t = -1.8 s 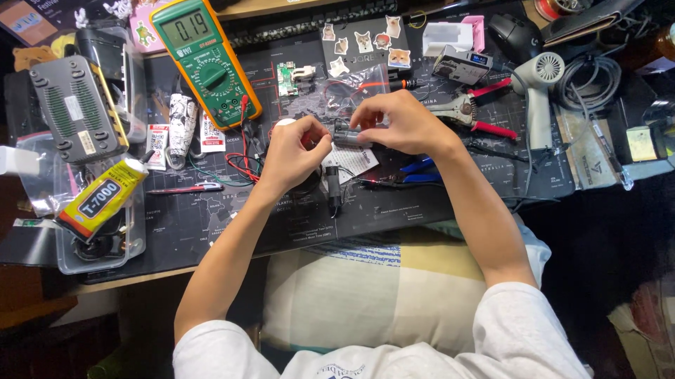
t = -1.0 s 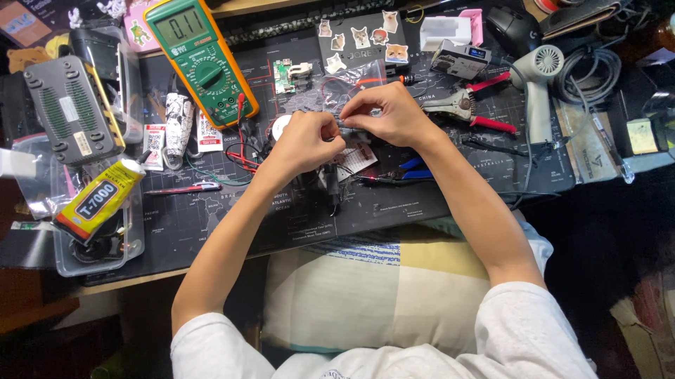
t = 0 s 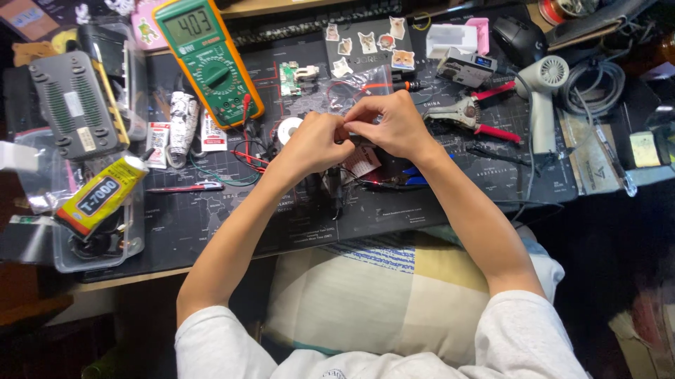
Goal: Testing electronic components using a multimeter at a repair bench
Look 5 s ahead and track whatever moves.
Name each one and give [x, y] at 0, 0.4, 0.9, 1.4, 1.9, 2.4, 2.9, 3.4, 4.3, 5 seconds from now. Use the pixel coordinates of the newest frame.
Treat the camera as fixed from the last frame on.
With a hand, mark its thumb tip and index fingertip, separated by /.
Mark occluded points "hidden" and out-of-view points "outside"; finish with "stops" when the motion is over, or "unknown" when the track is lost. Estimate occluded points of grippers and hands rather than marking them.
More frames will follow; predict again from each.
right hand: [347, 125]/[344, 120] [346, 126]/[344, 119] [346, 130]/[346, 116] [345, 131]/[346, 112] [341, 139]/[342, 120] [340, 140]/[343, 120] [344, 135]/[345, 118] [344, 131]/[345, 116] [347, 132]/[345, 110] [350, 131]/[347, 115]

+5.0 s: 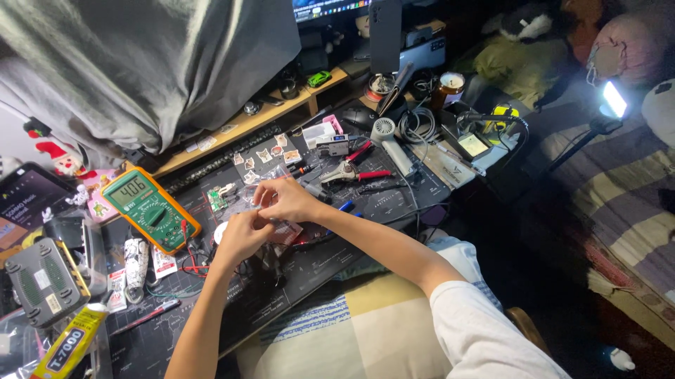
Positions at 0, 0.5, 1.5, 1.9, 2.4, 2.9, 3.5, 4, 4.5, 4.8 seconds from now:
gray battery pack: hidden hidden hidden hidden [279, 215] [276, 214] [330, 105] [349, 92] stops
left hand: [271, 229]/[267, 232] [273, 230]/[268, 232] [271, 228]/[265, 230] [270, 229]/[261, 232] [273, 227]/[267, 225] [260, 225]/[260, 222] [254, 224]/[258, 225] [267, 225]/[268, 229] [270, 227]/[270, 233] [266, 222]/[270, 227]
right hand: [262, 212]/[254, 201] [260, 213]/[253, 203] [257, 217]/[251, 207] [254, 215]/[253, 206] [274, 193]/[262, 182] [283, 227]/[273, 206] [327, 116]/[325, 103] [352, 101]/[351, 82] [366, 100]/[349, 87] [363, 88]/[353, 83]

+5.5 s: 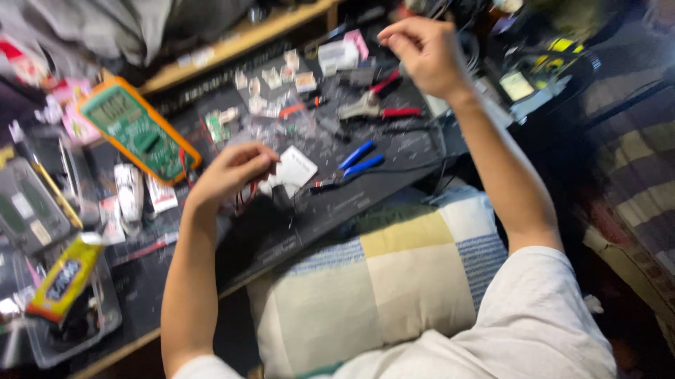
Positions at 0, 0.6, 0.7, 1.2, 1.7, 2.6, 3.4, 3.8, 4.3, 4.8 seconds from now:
dark cylindrical battery with wires: [283, 202] [283, 202] [283, 202] [283, 202] [283, 202] [283, 202] [288, 199] [289, 196] [291, 192] [290, 187]
red multimeter probe: hidden [243, 180] [244, 180] [249, 178] hidden hidden [217, 170] stops
small charging board on black cable: [319, 186] [319, 186] [319, 186] [319, 186] [315, 185] [321, 177] [319, 174] [322, 172] [329, 177] [330, 169]
left hand: [269, 158]/[277, 163] [261, 147]/[268, 146] [261, 146]/[269, 146] [265, 143]/[269, 139] [270, 146]/[283, 150] [281, 165]/[282, 173] [295, 221]/[277, 185] [293, 219]/[279, 176] [296, 208]/[283, 171] [291, 199]/[284, 165]
right hand: [390, 37]/[380, 37] [453, 184]/[464, 191] [510, 307]/[508, 314] [377, 252]/[395, 271] [324, 185]/[324, 178] [327, 172]/[330, 173] [325, 168]/[325, 168] [329, 167]/[332, 170] [335, 165]/[339, 177] [331, 162]/[332, 163]

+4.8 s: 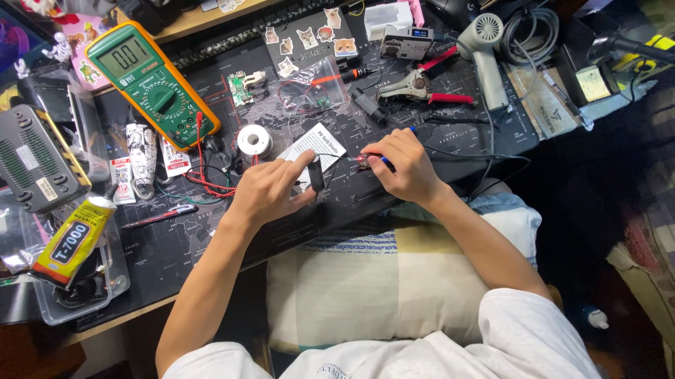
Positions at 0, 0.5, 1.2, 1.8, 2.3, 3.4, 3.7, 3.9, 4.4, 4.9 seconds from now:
dark cylindrical battery with wires: [315, 174] [313, 169] [312, 161] [309, 160] [308, 165] [309, 176] stops
red multimeter probe: [255, 160] hidden hidden hidden hidden [212, 156] [213, 150] [242, 175] [209, 197] [207, 167]
black multimeter probe: hidden hidden hidden hidden hidden [338, 299] [335, 275] [404, 325] [388, 351] [409, 330]
left hand: [314, 185]/[312, 149] [308, 178]/[311, 147] [305, 181]/[310, 137] [306, 179]/[307, 137] [308, 192]/[303, 140] [243, 136]/[241, 123] [239, 147]/[236, 116] [264, 162]/[256, 110] [253, 171]/[257, 123] [262, 142]/[269, 131]
right hand: [366, 154]/[366, 153] [368, 162]/[371, 155] [349, 165]/[349, 148] [290, 178]/[293, 175] [336, 178]/[335, 172] [338, 293]/[322, 303] [335, 276]/[327, 281] [438, 359]/[436, 327] outside/[425, 377] [460, 334]/[448, 336]

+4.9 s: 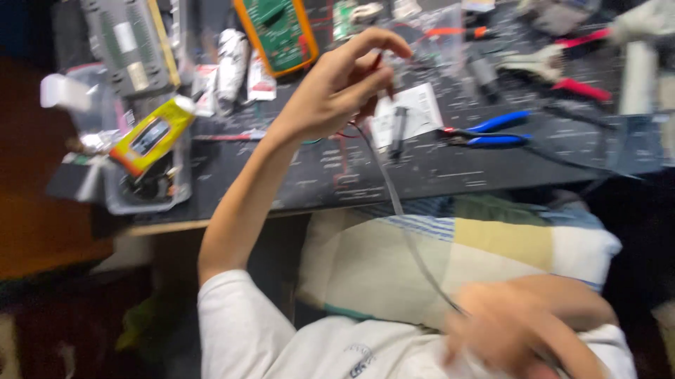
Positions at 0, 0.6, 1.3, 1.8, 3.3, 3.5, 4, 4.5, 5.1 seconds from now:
red multimeter probe: [378, 66] [385, 95] [386, 106] [388, 112] hidden hidden hidden hidden hidden
black multimeter probe: [469, 319] [426, 176] [409, 163] [410, 163] [401, 156] stops
left hand: [394, 71]/[405, 60] [383, 106]/[391, 95] [384, 114]/[392, 105] [390, 119]/[400, 112] [392, 111]/[403, 111] stops
right hand: [534, 340]/[515, 338] [415, 176]/[404, 154] [411, 167]/[409, 154] [407, 166]/[410, 159] [406, 164]/[398, 137] stops

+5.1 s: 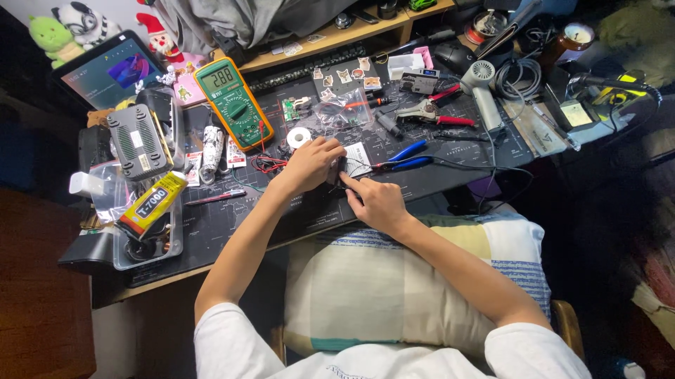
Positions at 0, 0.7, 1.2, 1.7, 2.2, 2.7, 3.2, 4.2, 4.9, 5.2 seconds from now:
red multimeter probe: hidden hidden hidden hidden hidden hidden hidden [296, 110] [284, 124] [284, 148]
black multimeter probe: [345, 186] [345, 187] [345, 189] [348, 189] [349, 189] [351, 190] [351, 189] [397, 129] [390, 61] [380, 119]
left hand: [330, 160]/[341, 157] [330, 160]/[341, 156] [331, 159]/[339, 157] [333, 156]/[338, 156] [333, 158]/[337, 157] [334, 158]/[337, 158] [332, 158]/[337, 157] [291, 117]/[295, 105] [280, 119]/[290, 115] [328, 137]/[336, 131]
right hand: [349, 191]/[339, 173] [349, 190]/[339, 172] [349, 192]/[338, 173] [348, 192]/[338, 171] [348, 191]/[340, 172] [348, 191]/[340, 172] [349, 191]/[341, 172] [394, 132]/[383, 136] [380, 64]/[377, 67] [377, 124]/[388, 108]

